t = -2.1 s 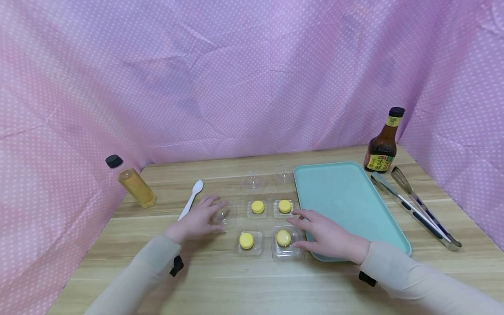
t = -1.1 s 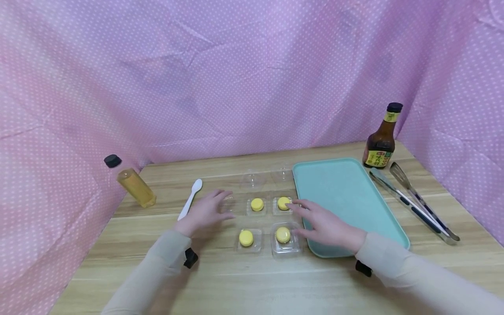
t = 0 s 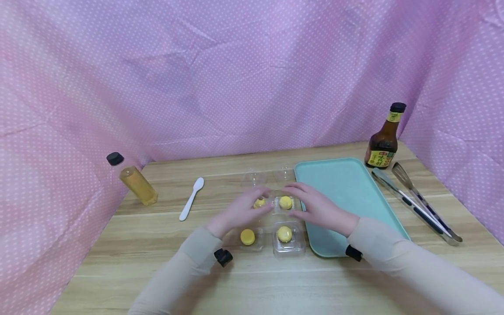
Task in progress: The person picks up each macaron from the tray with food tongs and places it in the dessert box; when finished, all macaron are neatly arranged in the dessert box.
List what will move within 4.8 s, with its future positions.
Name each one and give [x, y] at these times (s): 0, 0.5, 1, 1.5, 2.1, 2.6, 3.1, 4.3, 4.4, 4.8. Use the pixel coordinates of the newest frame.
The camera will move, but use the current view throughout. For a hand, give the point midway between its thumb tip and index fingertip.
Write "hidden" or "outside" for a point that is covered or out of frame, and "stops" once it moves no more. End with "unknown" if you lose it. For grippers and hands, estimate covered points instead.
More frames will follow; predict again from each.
clear plastic dessert box lid: [270, 199] [279, 195] [280, 192] [283, 192] [282, 196] [284, 195] [285, 198] stops
right hand: [283, 203] [285, 199] [288, 191] [294, 187] [291, 191] [290, 197] [289, 200] stops

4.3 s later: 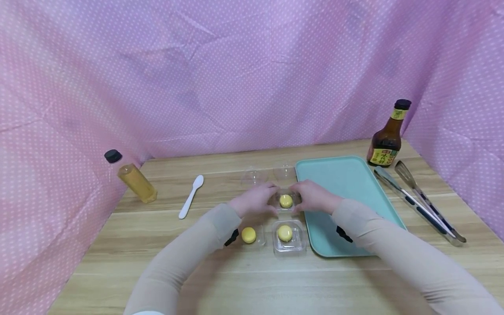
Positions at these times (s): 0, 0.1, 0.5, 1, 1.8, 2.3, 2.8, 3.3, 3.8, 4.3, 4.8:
clear plastic dessert box lid: [254, 178] [254, 178] [254, 178] [254, 178] [254, 178] [254, 178] [256, 178] [254, 178] [248, 179] [247, 180] [244, 181]
left hand: [279, 203] [279, 203] [279, 202] [276, 195] [250, 185] [246, 181] [247, 185] [243, 187] [243, 190] [240, 187] [234, 180]

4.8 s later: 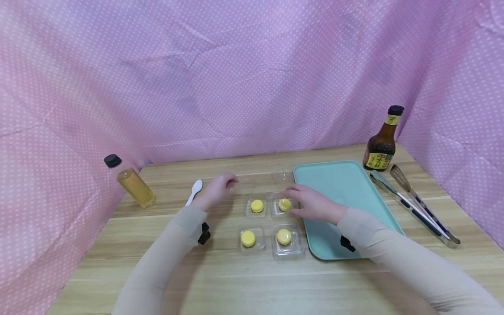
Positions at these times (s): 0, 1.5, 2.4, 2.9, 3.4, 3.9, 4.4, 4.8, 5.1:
clear plastic dessert box lid: [243, 185] [255, 188] [260, 196] [255, 196] [256, 201] stops
left hand: [234, 184] [252, 186] [253, 196] [248, 197] [249, 202] [250, 205] stops
right hand: [284, 204] [266, 206] [264, 197] [256, 196] [259, 205] stops

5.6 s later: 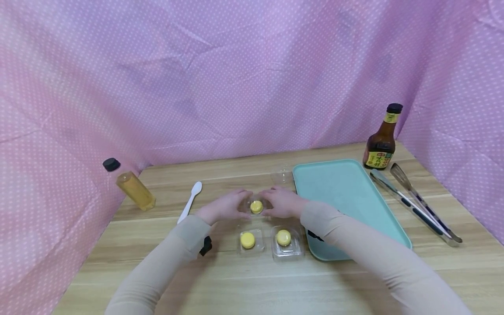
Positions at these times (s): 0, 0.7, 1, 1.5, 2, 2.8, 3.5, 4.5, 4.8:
clear plastic dessert box lid: [283, 177] [283, 177] [283, 177] [284, 176] [285, 175] [283, 178] [278, 172] [264, 192] [260, 198]
left hand: [250, 206] [249, 198] [247, 195] [245, 201] [247, 204] [249, 204] [248, 194] [262, 202] [262, 209]
right hand: [257, 205] [264, 195] [278, 179] [290, 178] [291, 181] [290, 176] [286, 170] [270, 185] [266, 190]

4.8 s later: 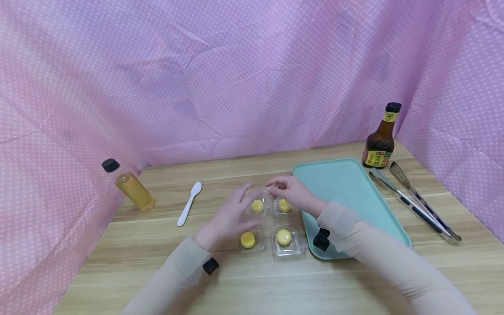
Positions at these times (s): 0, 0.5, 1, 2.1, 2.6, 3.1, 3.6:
clear plastic dessert box lid: [259, 198] [257, 207] [255, 215] [250, 235] [249, 238] [249, 239] [253, 237]
left hand: [261, 208] [256, 215] [249, 219] [247, 238] [243, 240] [242, 240] [246, 238]
right hand: [266, 189] [261, 194] [260, 214] [254, 238] stops

